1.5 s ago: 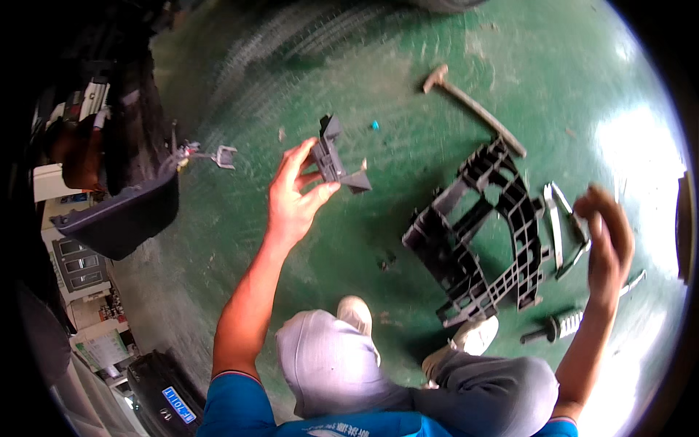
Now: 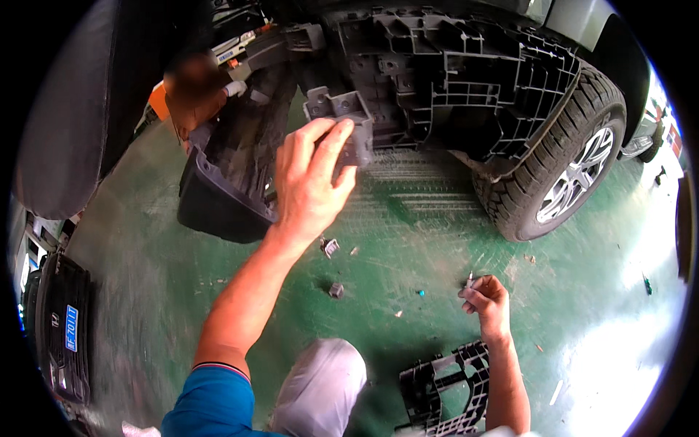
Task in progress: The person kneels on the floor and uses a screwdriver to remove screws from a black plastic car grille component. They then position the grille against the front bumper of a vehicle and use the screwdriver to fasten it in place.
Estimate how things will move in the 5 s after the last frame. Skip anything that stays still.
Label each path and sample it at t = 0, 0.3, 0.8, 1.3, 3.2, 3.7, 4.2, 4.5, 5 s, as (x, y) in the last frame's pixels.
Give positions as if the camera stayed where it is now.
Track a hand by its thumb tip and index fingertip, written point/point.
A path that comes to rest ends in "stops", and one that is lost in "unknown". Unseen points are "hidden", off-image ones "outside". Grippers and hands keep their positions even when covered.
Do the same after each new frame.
dark gray sensor module with bracket: (344, 126) (382, 102) (392, 94) (387, 92) hidden hidden hidden (385, 95) (392, 92)
cigarette: (470, 281) (457, 266) (458, 263) (453, 264) (408, 418) hidden hidden hidden hidden
small dark bolt: (379, 379) (379, 379) (379, 379) (379, 379) (379, 379) (379, 379) (391, 338) (401, 296) (422, 176)
left hand: (345, 166)/(350, 123) (374, 140)/(380, 100) (387, 133)/(390, 92) (383, 120)/(384, 82) unknown
right hand: (467, 291)/(472, 289) (455, 276)/(460, 276) (455, 277)/(460, 275) (450, 277)/(455, 275) (435, 433)/(417, 428) (415, 403)/(399, 385) (374, 390)/(376, 387) (377, 381)/(379, 379) (415, 190)/(418, 176)

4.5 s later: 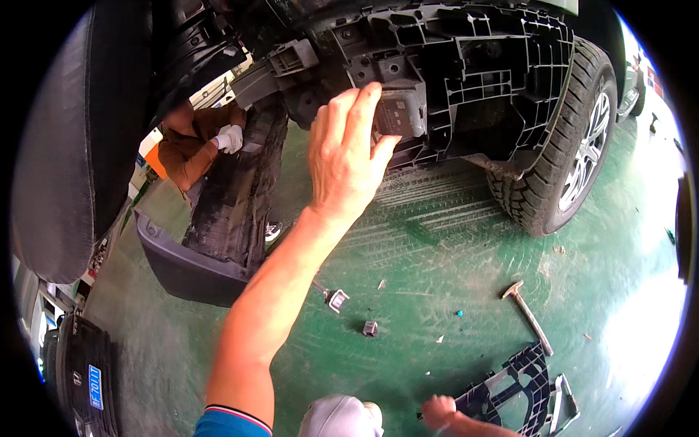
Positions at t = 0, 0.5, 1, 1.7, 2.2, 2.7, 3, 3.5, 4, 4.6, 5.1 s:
dark gray sensor module with bracket: (398, 105) (407, 98) (394, 120) (363, 86) (358, 89) (386, 113) (406, 106) (404, 96) (404, 95) (414, 106) (416, 106)
ratchet wrench with screwdriver-style extension: (571, 399) (571, 399) (571, 399) (571, 399) (571, 399) (594, 389) (620, 286) (548, 174) (532, 180) (509, 161) (503, 139)
small dark bolt: (450, 325) (454, 189) (396, 111) hidden hidden (367, 107) (395, 107) (402, 112) (397, 102) (394, 74) (397, 75)
left hand: (390, 140)/(381, 90) (407, 130)/(386, 98) (391, 122)/(399, 98) (331, 92)/(337, 80) (332, 92)/(335, 79) (369, 115)/(370, 101) (390, 117)/(394, 104) (392, 120)/(401, 108) (393, 109)/(394, 93) (396, 87)/(385, 70) (396, 88)/(389, 78)
right hand: (428, 412)/(429, 410) (453, 207)/(453, 189) (413, 123)/(416, 107) (576, 368)/(579, 360) (574, 370)/(575, 364) (598, 396)/(600, 395) (634, 304)/(633, 281) (577, 190)/(570, 173) (558, 199)/(551, 179) (532, 192)/(537, 172) (512, 163)/(536, 140)

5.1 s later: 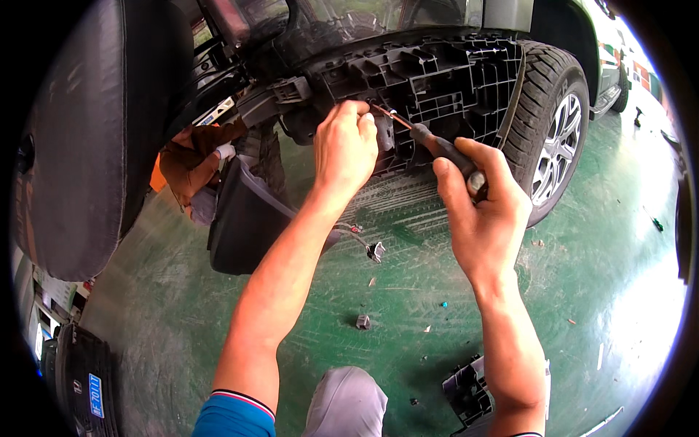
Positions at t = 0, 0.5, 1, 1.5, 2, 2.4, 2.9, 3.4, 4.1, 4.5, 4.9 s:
ratchet wrench with screwdriver-style extension: (442, 149) (434, 142) (448, 154) (449, 147) (446, 144) (446, 143) (448, 133) (446, 135) (437, 134) stops
left hand: (367, 116)/(362, 107) (384, 131)/(389, 131) (401, 120)/(430, 125) (402, 115)/(432, 121) (399, 114)/(429, 121) (403, 114)/(429, 121) (410, 110)/(440, 107) (423, 104)/(449, 111) (375, 144)/(401, 161) (375, 129)/(398, 143) (373, 130)/(397, 145)
right hand: (440, 165)/(458, 147) (428, 156)/(450, 141) (454, 206)/(471, 152) (485, 192)/(484, 147) (478, 193)/(483, 148) (450, 177)/(447, 129) (449, 153)/(448, 119) (449, 156)/(439, 127) (445, 156)/(446, 122) (448, 162)/(449, 132) (449, 154)/(459, 120)

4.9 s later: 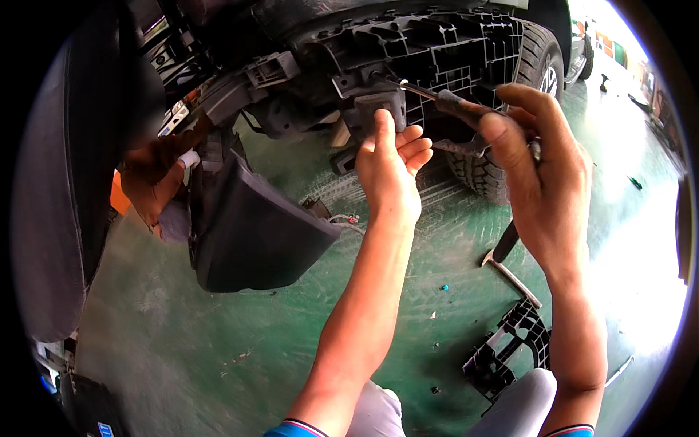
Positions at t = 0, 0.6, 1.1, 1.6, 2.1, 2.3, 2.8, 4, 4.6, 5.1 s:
ratchet wrench with screwdriver-style extension: (472, 113) (466, 111) (470, 106) (458, 117) (466, 113) (477, 108) (474, 115) (484, 109) (473, 112) (469, 97)
right hand: (493, 134)/(503, 97) (486, 135)/(491, 101) (493, 137)/(494, 94) (490, 140)/(485, 105) (499, 140)/(488, 109) (498, 137)/(503, 106) (498, 127)/(493, 107) (503, 126)/(505, 106) (496, 124)/(492, 96) (495, 125)/(494, 83)

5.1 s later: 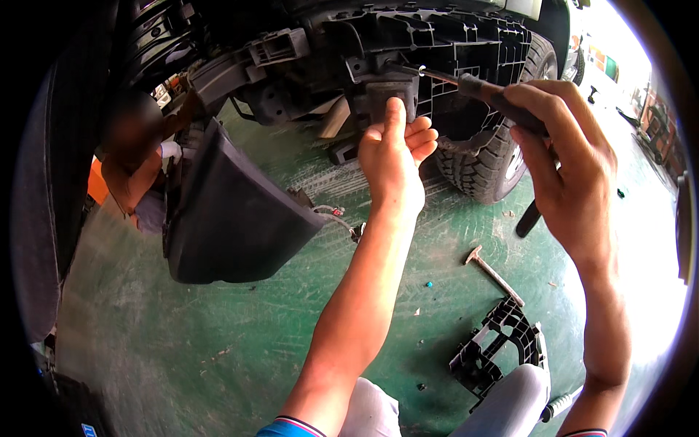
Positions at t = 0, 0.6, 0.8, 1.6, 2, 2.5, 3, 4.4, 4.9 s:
ratchet wrench with screwdriver-style extension: (494, 95) (495, 90) (486, 104) (490, 96) (487, 97) (486, 103) (486, 113) (486, 105) (528, 218)
right hand: (516, 125)/(519, 85) (520, 104)/(521, 84) (517, 133)/(507, 96) (512, 117)/(518, 96) (507, 118)/(517, 112) (539, 129)/(500, 73) (500, 147)/(502, 74) (493, 149)/(480, 84) (495, 192)/(493, 163)

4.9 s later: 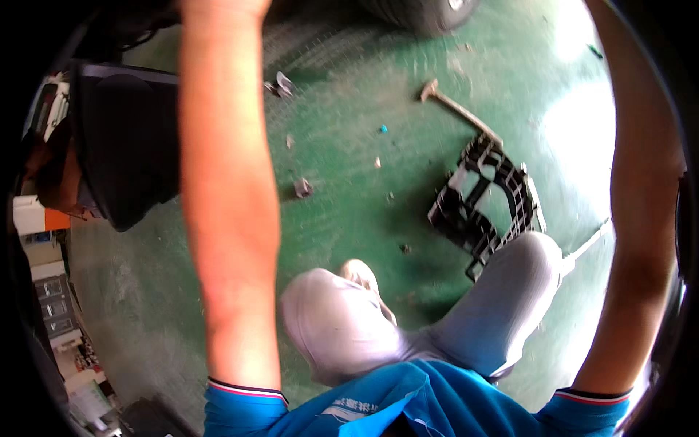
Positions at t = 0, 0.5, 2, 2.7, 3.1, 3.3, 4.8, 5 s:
ratchet wrench with screwdriver-style extension: outside (520, 97) (482, 129) (450, 94) (353, 2) outside outside outside
small dark bolt: (405, 248) (410, 245) (371, 78) outside outside outside hidden hidden
left hand: outside (401, 251)/(410, 236) (307, 99)/(323, 90) (284, 29)/(304, 28) outside outside outside outside
right hand: outside (515, 108)/(513, 68) (495, 148)/(474, 119) (451, 133)/(444, 79) (346, 38)/outside (332, 31)/outside outside outside

